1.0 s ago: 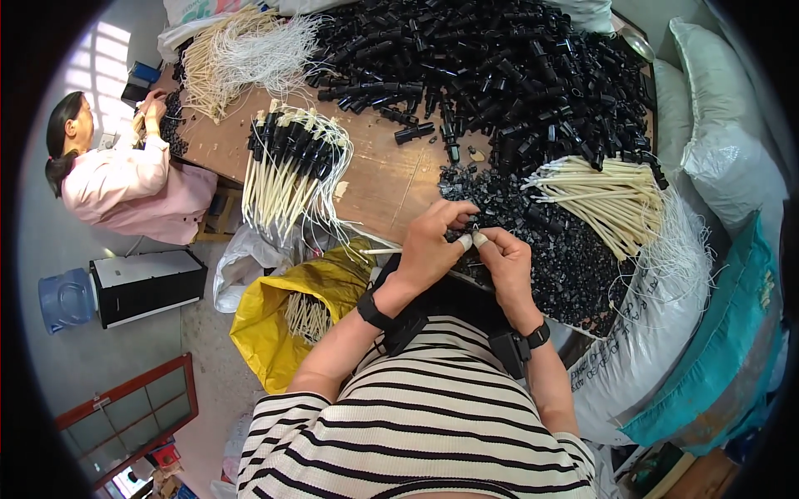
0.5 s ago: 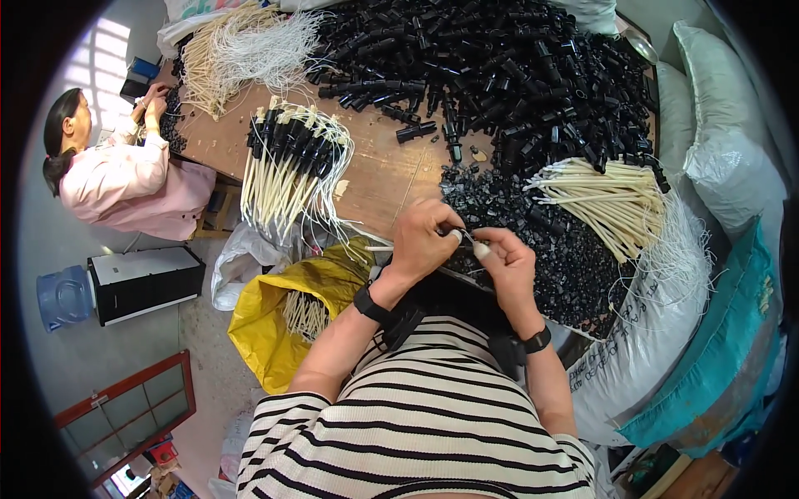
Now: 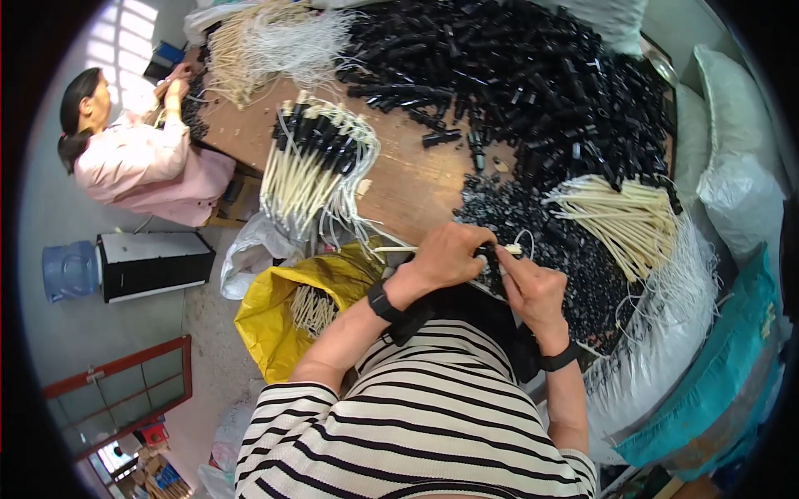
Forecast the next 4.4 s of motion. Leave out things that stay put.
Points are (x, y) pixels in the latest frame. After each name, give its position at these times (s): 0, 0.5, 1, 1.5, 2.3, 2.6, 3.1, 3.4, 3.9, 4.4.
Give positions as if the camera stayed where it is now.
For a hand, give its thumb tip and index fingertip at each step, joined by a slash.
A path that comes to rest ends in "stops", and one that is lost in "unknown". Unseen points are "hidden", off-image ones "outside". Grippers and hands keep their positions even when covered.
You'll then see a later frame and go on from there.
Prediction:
cream stick with black sleeve and white string: (452, 249) (441, 251) (427, 232) (357, 179) (368, 182) stops
cream stick with white string: hidden hidden hidden hidden (586, 236) (537, 227) (493, 247) (464, 243) (445, 221) (455, 232)
black plastic sleeve: (441, 137) (441, 137) (441, 137) (441, 137) (426, 161) (436, 179) (466, 233) (489, 249) (463, 216) (471, 229)
left hand: (480, 254)/(492, 241) (467, 252)/(476, 237) (453, 236)/(464, 225) (374, 168)/(367, 150) (420, 175)/(437, 155) (443, 187)/(443, 167) (468, 236)/(492, 234) (501, 263)/(526, 253) (471, 230)/(476, 221) (463, 239)/(484, 220)
right hand: (509, 268)/(498, 245) (502, 264)/(484, 242) (490, 250)/(494, 239) (444, 318)/(435, 297) (600, 258)/(603, 250) (564, 262)/(566, 254) (518, 273)/(513, 248) (528, 249)/(531, 241) (500, 264)/(506, 247) (507, 258)/(507, 247)

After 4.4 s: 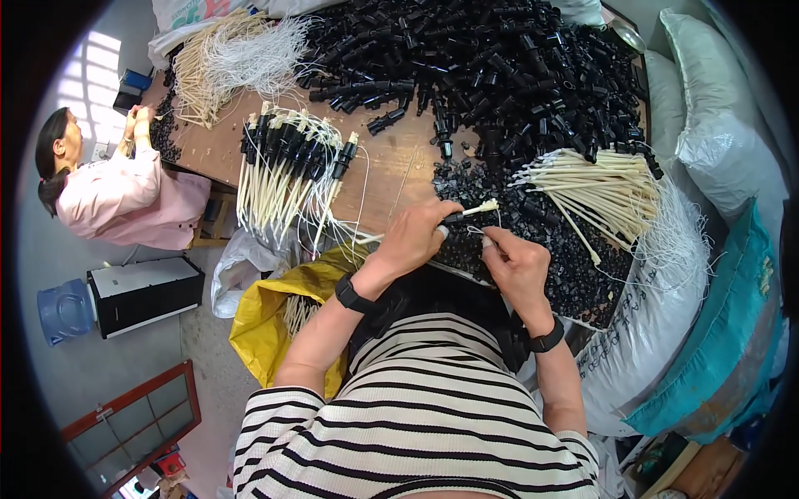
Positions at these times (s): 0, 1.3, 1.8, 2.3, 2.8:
cream stick with white string: (431, 223) (437, 233) (441, 240) (452, 255) (449, 254)
black plastic sleeve: (446, 218) (457, 232) (464, 241) (482, 251) (480, 249)
left hand: (440, 230)/(459, 208) (447, 242)/(467, 222) (455, 241)/(456, 240) (382, 183)/(387, 167) (437, 204)/(449, 180)
right hand: (486, 243)/(485, 232) (481, 242)/(479, 233) (474, 251)/(468, 237) (493, 240)/(489, 239) (489, 240)/(486, 241)

